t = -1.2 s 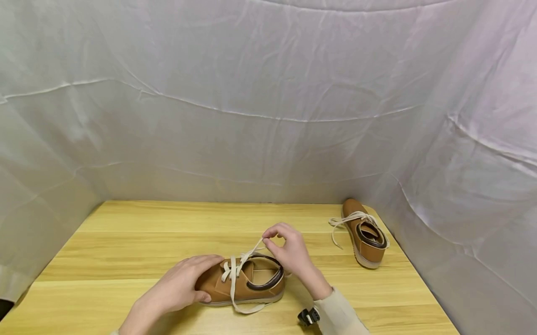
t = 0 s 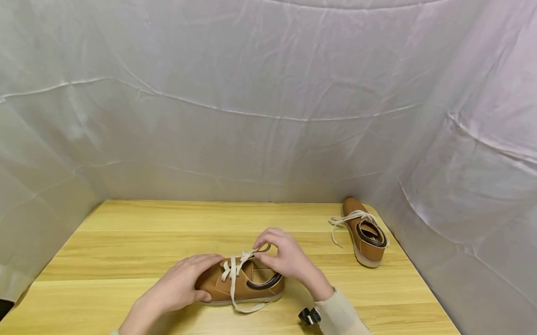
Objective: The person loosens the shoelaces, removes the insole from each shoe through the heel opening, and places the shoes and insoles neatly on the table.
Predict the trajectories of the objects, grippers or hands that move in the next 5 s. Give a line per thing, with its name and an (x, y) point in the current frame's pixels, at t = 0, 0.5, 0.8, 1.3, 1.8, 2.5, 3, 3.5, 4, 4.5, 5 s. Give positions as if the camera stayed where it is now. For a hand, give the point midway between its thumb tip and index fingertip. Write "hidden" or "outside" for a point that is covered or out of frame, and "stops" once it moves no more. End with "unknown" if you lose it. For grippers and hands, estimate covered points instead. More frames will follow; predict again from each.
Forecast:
right hand: (257, 252) (255, 257) (257, 255) (267, 242) (277, 230) (285, 231) (272, 235) (254, 256) (254, 258) (257, 256) (265, 249)

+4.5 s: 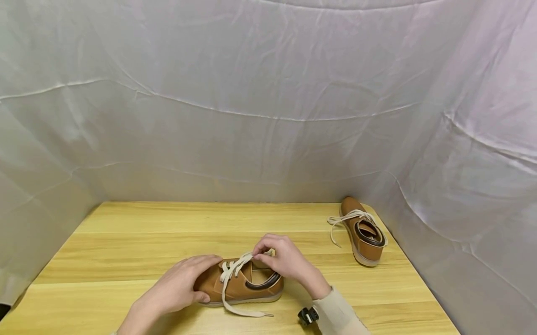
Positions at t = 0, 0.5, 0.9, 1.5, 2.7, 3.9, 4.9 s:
right hand: (255, 257) (263, 250) (272, 244) (288, 235) (291, 231) (255, 258) (261, 251)

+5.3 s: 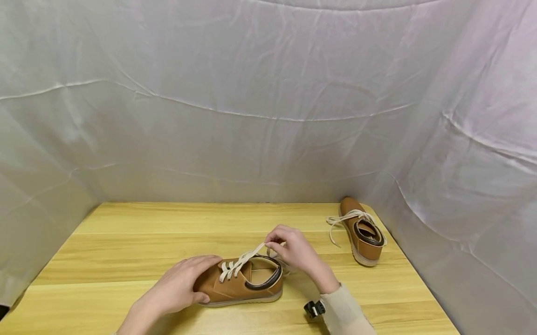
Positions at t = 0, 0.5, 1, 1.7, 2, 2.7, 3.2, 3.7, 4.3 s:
brown leather shoe: (239, 283) (239, 283) (239, 283) (240, 283) (239, 283) (240, 280) (240, 278) (243, 270) (235, 273)
tan insole: (259, 276) (259, 276) (259, 276) (259, 276) (259, 276) (259, 276) (260, 275) (257, 275) (239, 284)
right hand: (268, 245) (278, 236) (292, 230) (293, 237) (283, 233) (257, 256) (259, 256) (264, 256) (246, 264)

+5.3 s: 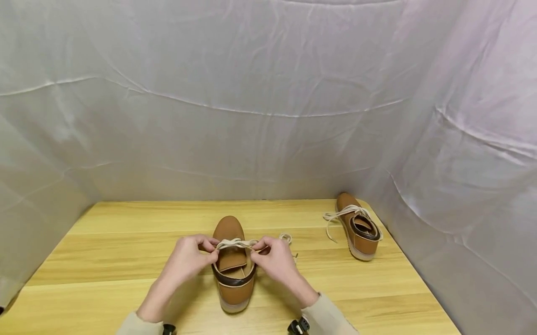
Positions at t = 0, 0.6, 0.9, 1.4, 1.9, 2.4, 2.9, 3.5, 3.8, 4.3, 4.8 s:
brown leather shoe: (233, 264) (234, 260) (234, 262) (235, 263) (234, 268) (237, 278) stops
cream shoelace: (239, 244) (238, 242) (237, 240) (235, 240) (231, 246) (231, 258) stops
tan insole: (237, 273) (237, 273) (238, 274) (238, 274) (246, 276) (257, 278) (259, 276) hidden hidden hidden hidden
left hand: (217, 254) (211, 251) (212, 254) (223, 256) (215, 245) (219, 266) (220, 272) stops
right hand: (255, 253) (263, 249) (261, 250) (250, 254) (251, 252) (250, 254) (250, 253) (254, 274) (254, 275) stops

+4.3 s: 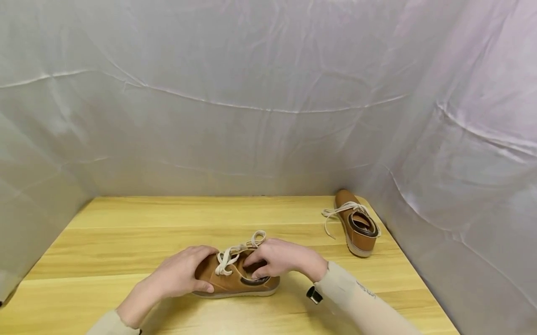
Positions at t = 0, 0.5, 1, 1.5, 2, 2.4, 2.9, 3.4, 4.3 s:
right hand: (249, 273) (247, 274) (247, 275) (252, 277) (252, 278) (252, 275) (249, 270) (246, 264) (249, 254)

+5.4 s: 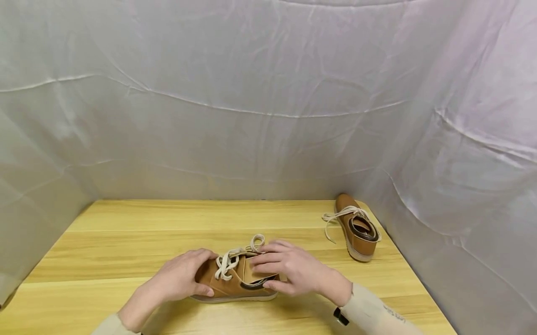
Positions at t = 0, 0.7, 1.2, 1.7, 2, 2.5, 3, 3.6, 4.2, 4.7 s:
tan insole: (253, 270) (252, 269) (254, 269) (257, 269) (260, 268) (265, 267) (270, 266) (276, 265) (283, 264) (289, 263)
right hand: (259, 278) (262, 280) (267, 277) (273, 274) (278, 273) (286, 271) (293, 271) (301, 269) (310, 268) (322, 263)

